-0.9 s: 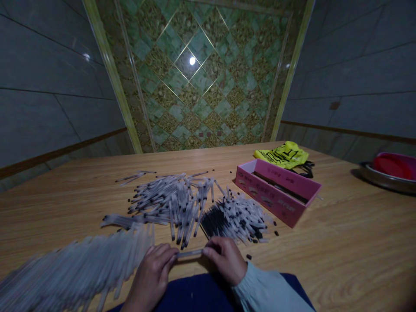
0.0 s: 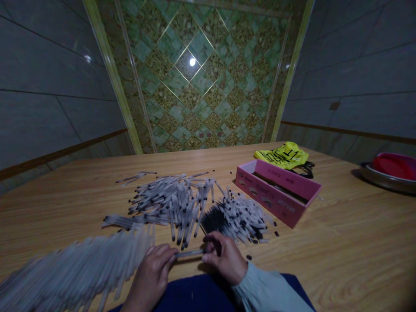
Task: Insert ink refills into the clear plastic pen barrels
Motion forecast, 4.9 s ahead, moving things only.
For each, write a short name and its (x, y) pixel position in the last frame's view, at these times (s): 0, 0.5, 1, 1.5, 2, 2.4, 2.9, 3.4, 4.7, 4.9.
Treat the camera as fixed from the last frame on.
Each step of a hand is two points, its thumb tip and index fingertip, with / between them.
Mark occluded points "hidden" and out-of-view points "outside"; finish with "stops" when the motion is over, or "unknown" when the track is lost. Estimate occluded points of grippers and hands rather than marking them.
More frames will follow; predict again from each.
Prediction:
clear plastic pen barrel: (183, 254) (181, 253) (181, 251) (183, 252) (164, 249) (163, 245) (176, 249) (180, 255) (180, 274) (182, 276)
left hand: (175, 257)/(180, 256) (174, 257)/(178, 255) (175, 255)/(179, 253) (175, 257)/(179, 254) (164, 250)/(168, 247) (164, 245)/(169, 243) (182, 255)/(186, 251) (181, 259)/(185, 252) (176, 260)/(183, 258) (176, 263)/(183, 258)
right hand: (205, 257)/(204, 249) (219, 237)/(216, 235) (241, 213)/(241, 206) (207, 244)/(209, 251) (242, 213)/(241, 216) (228, 229)/(233, 235) (193, 263)/(191, 266) (201, 260)/(200, 274) (190, 269)/(191, 285) (192, 260)/(191, 299)

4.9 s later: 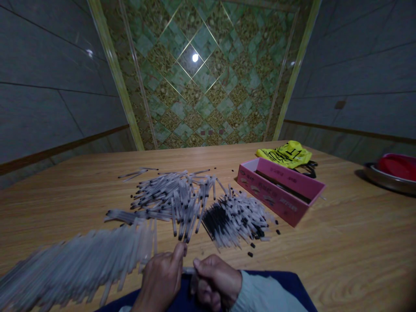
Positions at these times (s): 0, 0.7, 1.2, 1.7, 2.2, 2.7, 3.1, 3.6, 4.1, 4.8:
clear plastic pen barrel: (184, 270) (184, 270) (184, 270) (182, 267) (168, 261) (162, 246) (149, 237) hidden hidden hidden
left hand: (178, 257)/(185, 253) (179, 257)/(186, 253) (177, 256)/(185, 252) (177, 254)/(185, 250) (165, 250)/(172, 245) (167, 249)/(172, 240) (157, 241)/(161, 227) (130, 238)/(125, 234) (138, 236)/(136, 230) (171, 242)/(175, 239)
right hand: (194, 255)/(192, 293) (192, 265)/(196, 292) (193, 259)/(193, 292) (195, 261)/(194, 282) (199, 262)/(203, 270) (246, 209)/(247, 205) (238, 212)/(236, 208) (198, 245)/(193, 235) (181, 252)/(184, 241) (196, 255)/(195, 250)

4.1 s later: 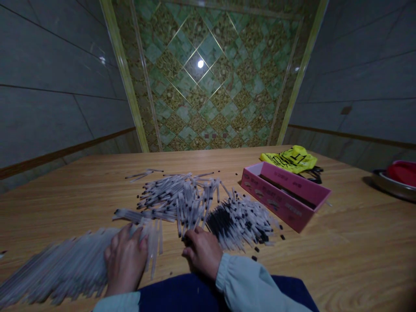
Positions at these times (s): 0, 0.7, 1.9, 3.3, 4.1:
clear plastic pen barrel: (190, 230) (193, 234) (197, 251) (192, 258) (184, 249)
left hand: (144, 236)/(142, 229) (176, 242)/(180, 239) (192, 260)/(197, 253) (192, 260)/(188, 270) (188, 252)/(186, 262)
right hand: (186, 253)/(188, 242) (201, 256)/(200, 251) (215, 236)/(217, 242) (213, 249)/(215, 252) (209, 262)/(206, 256)

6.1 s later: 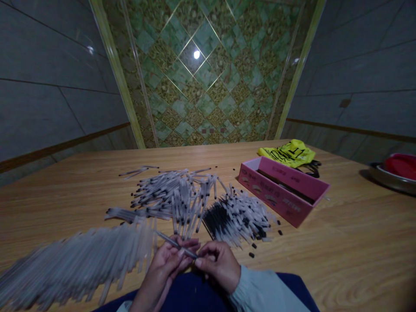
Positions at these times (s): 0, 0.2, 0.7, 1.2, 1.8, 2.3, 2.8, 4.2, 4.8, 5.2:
black ink refill: hidden hidden hidden hidden hidden hidden hidden (187, 257) (224, 221) hidden
right hand: (195, 261)/(200, 262) (196, 255)/(198, 264) (193, 260)/(199, 263) (195, 256)/(198, 266) (194, 262)/(199, 261) (195, 260)/(197, 265) (196, 265)/(199, 259) (199, 270)/(202, 275) (227, 223)/(229, 227) (238, 207)/(236, 207)

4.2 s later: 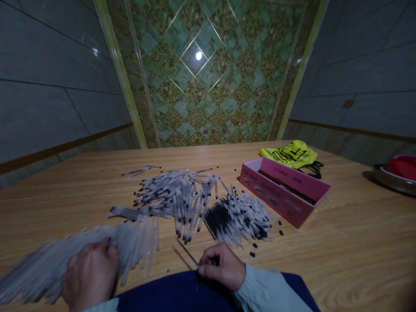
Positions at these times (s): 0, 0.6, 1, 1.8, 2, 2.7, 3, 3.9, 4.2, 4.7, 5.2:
clear plastic pen barrel: hidden hidden hidden hidden (185, 221) (183, 225) (182, 249) (192, 252) (189, 256) stops
black ink refill: (189, 255) (226, 220) hidden hidden hidden hidden hidden hidden hidden hidden hidden
right hand: (200, 268)/(204, 273) (229, 223)/(230, 227) (239, 206)/(238, 207) (186, 242)/(185, 236) (182, 243)/(186, 235) (186, 245)/(185, 245) (187, 281)/(188, 275) (204, 239)/(205, 262) (200, 247)/(207, 267) (202, 253)/(204, 258) (201, 250)/(206, 264)

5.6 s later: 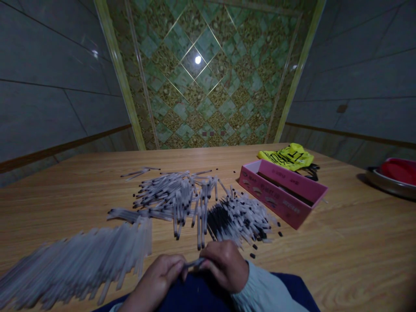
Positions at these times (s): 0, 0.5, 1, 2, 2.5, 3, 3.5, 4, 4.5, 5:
clear plastic pen barrel: (187, 265) (188, 251) (189, 257) (188, 257) (178, 251) (174, 245) (179, 247) stops
left hand: (186, 262)/(184, 282) (175, 260)/(188, 253) (186, 260)/(189, 266) (187, 260)/(189, 269) (178, 245)/(183, 258) (174, 244)/(173, 235) (179, 246)/(176, 238) (180, 248)/(173, 241) stops
right hand: (200, 264)/(200, 264) (204, 245)/(203, 263) (201, 253)/(202, 257) (203, 255)/(203, 262) (242, 208)/(241, 203) (203, 243)/(201, 243) (198, 249)/(197, 268) (195, 254)/(198, 265) (194, 255)/(198, 265) (195, 258)/(198, 265)

